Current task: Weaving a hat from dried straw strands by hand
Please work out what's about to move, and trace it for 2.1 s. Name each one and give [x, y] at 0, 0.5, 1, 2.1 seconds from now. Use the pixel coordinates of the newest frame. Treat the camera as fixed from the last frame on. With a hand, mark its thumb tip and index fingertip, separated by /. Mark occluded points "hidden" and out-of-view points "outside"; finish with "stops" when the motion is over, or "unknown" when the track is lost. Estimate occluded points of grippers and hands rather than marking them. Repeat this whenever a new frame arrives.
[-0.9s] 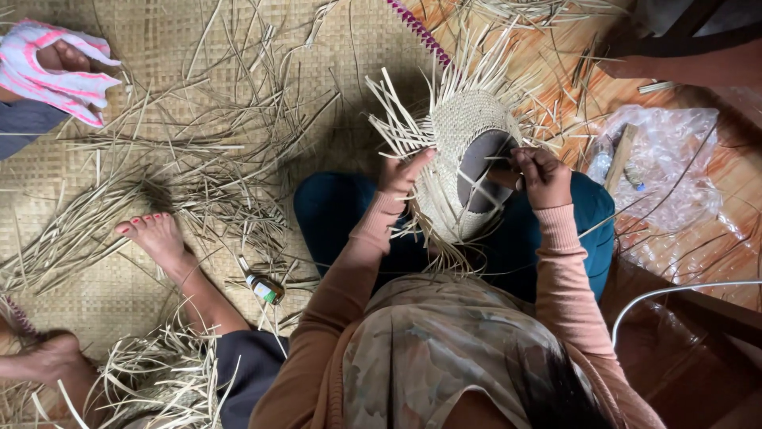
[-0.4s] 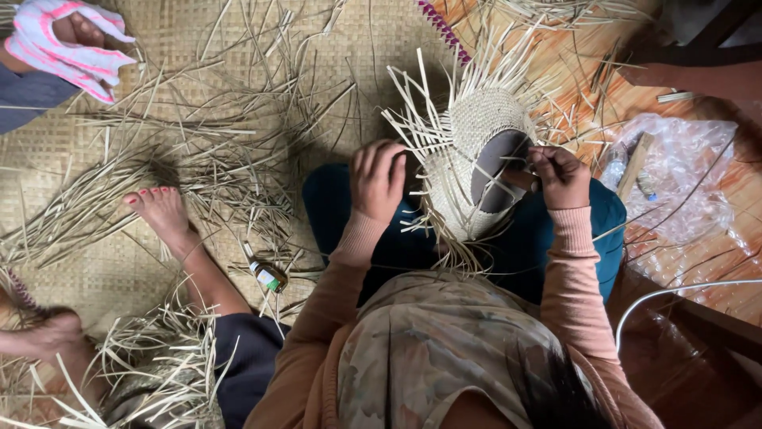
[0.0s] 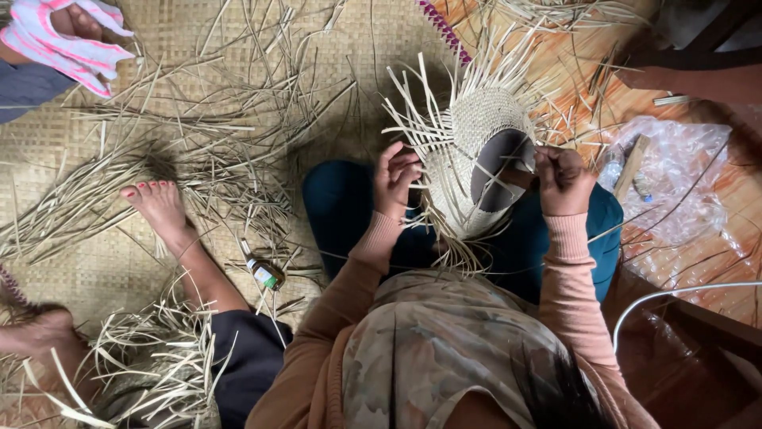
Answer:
long dried straw strand: [514, 158] [425, 180] [437, 185] [516, 163]
left hand: [414, 164]/[401, 144] [414, 168]/[397, 149] [432, 163]/[439, 155] [427, 154]/[424, 161]
right hand: [538, 155]/[540, 157] [433, 175]/[431, 157] [437, 200]/[430, 189] [532, 167]/[534, 157]

